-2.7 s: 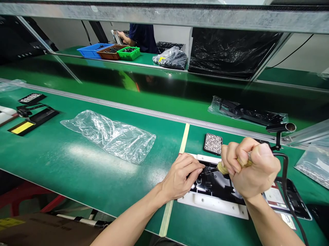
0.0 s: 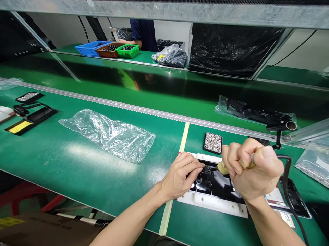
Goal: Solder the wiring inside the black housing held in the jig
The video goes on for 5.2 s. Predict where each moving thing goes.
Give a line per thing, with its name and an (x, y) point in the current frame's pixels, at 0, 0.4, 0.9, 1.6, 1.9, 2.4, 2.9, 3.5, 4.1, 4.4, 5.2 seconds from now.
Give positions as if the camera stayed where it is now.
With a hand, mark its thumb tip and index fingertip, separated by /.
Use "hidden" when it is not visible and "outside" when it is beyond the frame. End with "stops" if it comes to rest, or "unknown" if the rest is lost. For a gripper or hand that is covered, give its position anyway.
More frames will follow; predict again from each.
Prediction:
yellow-handled soldering iron: (226, 167) (226, 167) (226, 167) (226, 167) (226, 167) (226, 167) (226, 165) (248, 169) (236, 183) (233, 184) (229, 183)
left hand: (200, 170)/(206, 167) (200, 170)/(206, 167) (200, 170)/(206, 167) (200, 170)/(206, 167) (200, 170)/(206, 167) (200, 170)/(206, 167) (200, 169)/(206, 167) (200, 170)/(206, 167) (202, 169)/(207, 166) (202, 169)/(208, 166) (204, 177)/(211, 169)
right hand: (250, 142)/(247, 169) (250, 142)/(248, 169) (249, 143)/(249, 169) (251, 142)/(247, 168) (251, 143)/(247, 167) (251, 143)/(247, 168) (249, 140)/(246, 163) (302, 139)/(290, 170) (294, 154)/(279, 188) (275, 156)/(270, 187) (268, 157)/(259, 188)

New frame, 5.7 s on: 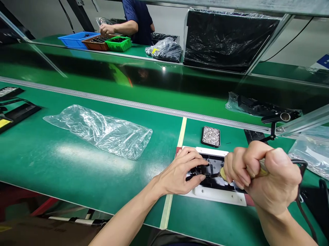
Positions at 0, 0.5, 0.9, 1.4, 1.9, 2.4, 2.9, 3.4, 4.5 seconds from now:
right hand: (267, 146)/(254, 175) (272, 140)/(259, 173) (283, 141)/(267, 176) (277, 138)/(264, 173) (274, 136)/(263, 172) (276, 137)/(265, 175) (281, 138)/(267, 174) (276, 138)/(264, 171) (277, 134)/(266, 175)

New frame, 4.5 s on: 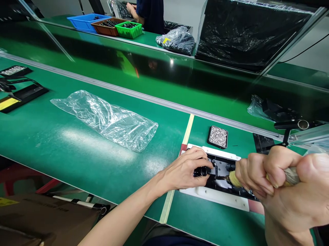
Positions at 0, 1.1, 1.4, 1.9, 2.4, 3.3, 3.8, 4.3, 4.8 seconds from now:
right hand: (305, 144)/(279, 185) (300, 148)/(277, 186) (298, 150)/(277, 187) (295, 150)/(278, 187) (299, 151)/(278, 188) (297, 150)/(275, 187) (310, 148)/(278, 189) (306, 147)/(275, 187) (307, 148)/(276, 189)

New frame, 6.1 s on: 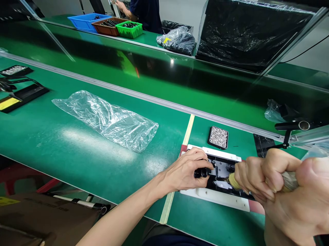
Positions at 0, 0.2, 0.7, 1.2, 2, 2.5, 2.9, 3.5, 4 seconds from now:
right hand: (308, 151)/(277, 190) (309, 153)/(277, 191) (319, 154)/(278, 193) (323, 153)/(278, 192) (327, 152)/(278, 192) outside/(276, 192) outside/(275, 192) outside/(278, 193) outside/(277, 191)

